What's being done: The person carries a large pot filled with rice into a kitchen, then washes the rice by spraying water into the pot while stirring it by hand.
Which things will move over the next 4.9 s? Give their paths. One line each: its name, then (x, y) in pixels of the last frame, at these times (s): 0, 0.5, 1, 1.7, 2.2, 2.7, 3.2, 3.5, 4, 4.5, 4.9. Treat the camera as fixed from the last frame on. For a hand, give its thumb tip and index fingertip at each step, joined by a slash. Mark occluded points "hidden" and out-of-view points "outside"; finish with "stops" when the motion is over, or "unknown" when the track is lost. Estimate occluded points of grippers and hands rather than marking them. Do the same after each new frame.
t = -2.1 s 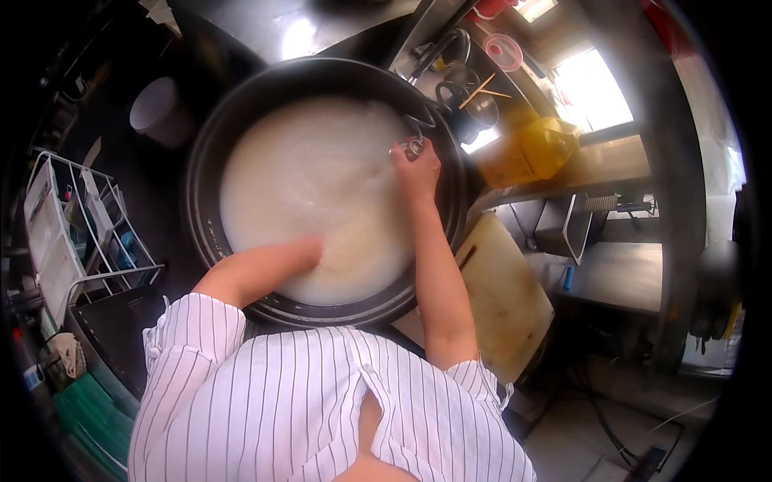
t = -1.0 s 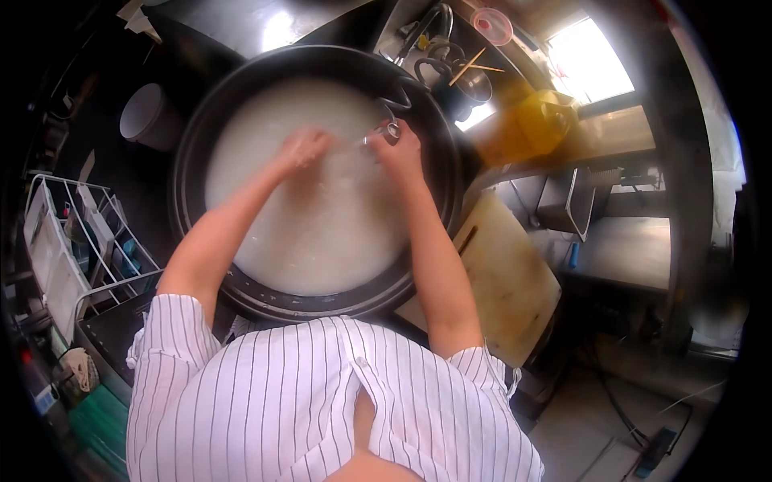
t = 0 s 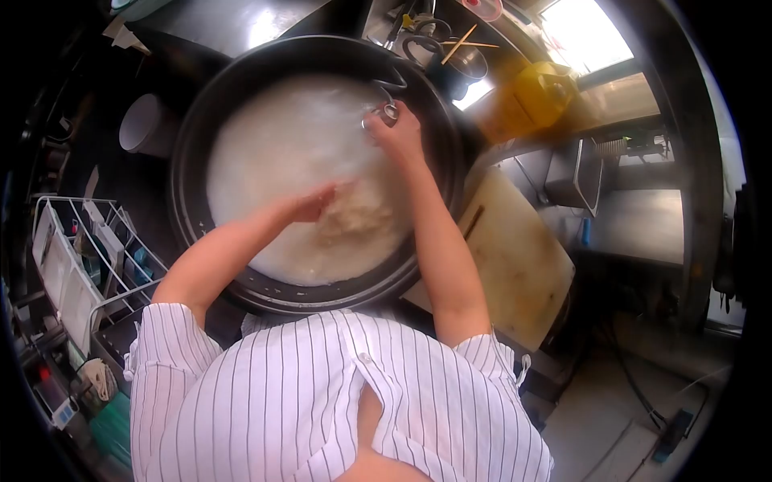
left hand: (347, 184)/(357, 192) (370, 239)/(390, 233) (315, 164)/(326, 149) (356, 245)/(359, 244) (326, 148)/(328, 142) (342, 136)/(356, 154) (271, 158)/(264, 155) (308, 212)/(308, 215) (376, 190)/(384, 197) (312, 165)/(318, 147) (350, 233)/(363, 222)

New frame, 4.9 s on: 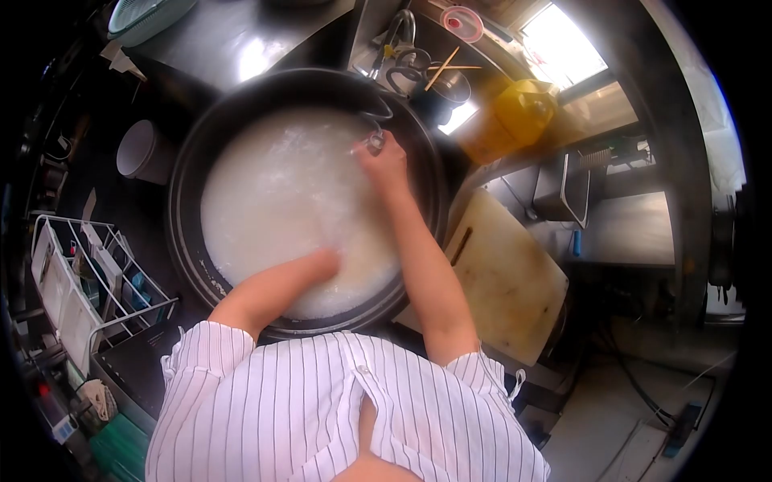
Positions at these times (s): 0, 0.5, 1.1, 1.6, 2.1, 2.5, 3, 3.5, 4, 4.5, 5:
left hand: (343, 263)/(356, 251) (353, 189)/(360, 178) (249, 203)/(247, 202) (297, 266)/(295, 265) (322, 202)/(322, 203) (259, 183)/(259, 184) (283, 264)/(280, 255) (345, 216)/(345, 216) (260, 206)/(255, 206) (337, 268)/(335, 270) (349, 194)/(349, 195)

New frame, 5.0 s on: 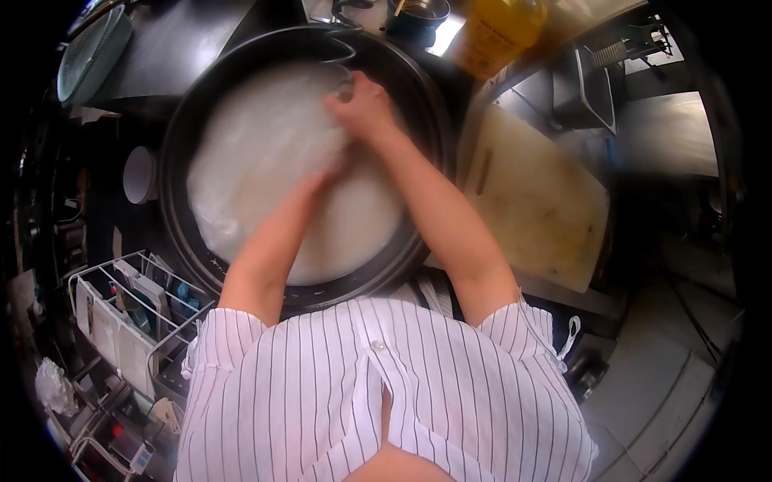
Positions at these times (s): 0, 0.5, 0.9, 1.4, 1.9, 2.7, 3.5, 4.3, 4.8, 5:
metal spray nozzle with coiled hose: (344, 92) (329, 95) (333, 92) (334, 90) (336, 89) (335, 90) hidden (339, 91) (331, 98) (334, 92)
left hand: (349, 147)/(350, 149) (296, 135)/(301, 146) (287, 119)/(297, 126) (286, 226)/(283, 229) (374, 181)/(391, 189) (371, 207)/(369, 182) (267, 188)/(269, 180) (340, 207)/(342, 188) (287, 134)/(309, 144) (314, 138)/(311, 141)
right hand: (326, 97)/(349, 80) (309, 105)/(325, 93) (313, 103)/(328, 88) (314, 100)/(331, 83) stops

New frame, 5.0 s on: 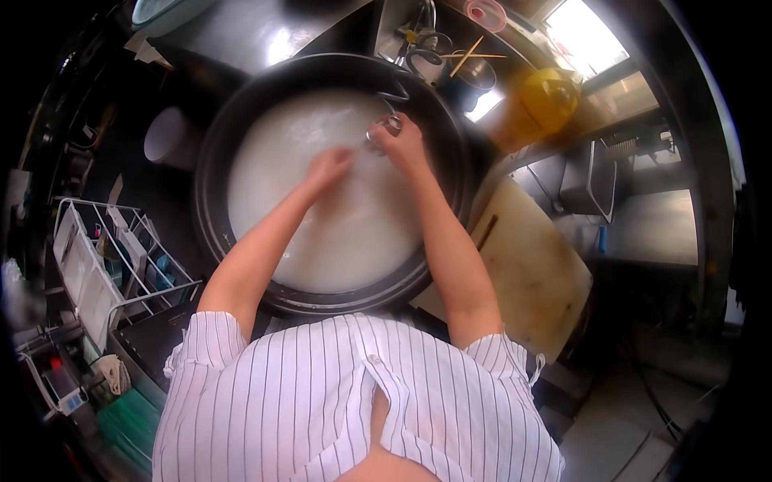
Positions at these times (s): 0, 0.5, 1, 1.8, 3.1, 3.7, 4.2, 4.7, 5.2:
metal spray nozzle with coiled hose: (388, 127) (389, 126) (389, 126) (387, 127) (392, 122) (377, 130) (386, 132) (420, 114) (417, 149)
left hand: (353, 160)/(348, 162) (291, 166)/(287, 147) (371, 228)/(382, 217) (330, 217)/(323, 199) (340, 162)/(337, 157) (350, 172)/(348, 156) (340, 155)/(341, 139) (376, 43)/(372, 38) (385, 54)/(387, 56)
right hand: (372, 127)/(381, 122) (370, 128)/(381, 124) (369, 128)/(384, 125) (370, 128)/(383, 124) (374, 123)/(387, 120) (362, 133)/(370, 128) (375, 132)/(397, 127) (405, 113)/(424, 114) (407, 153)/(422, 141)

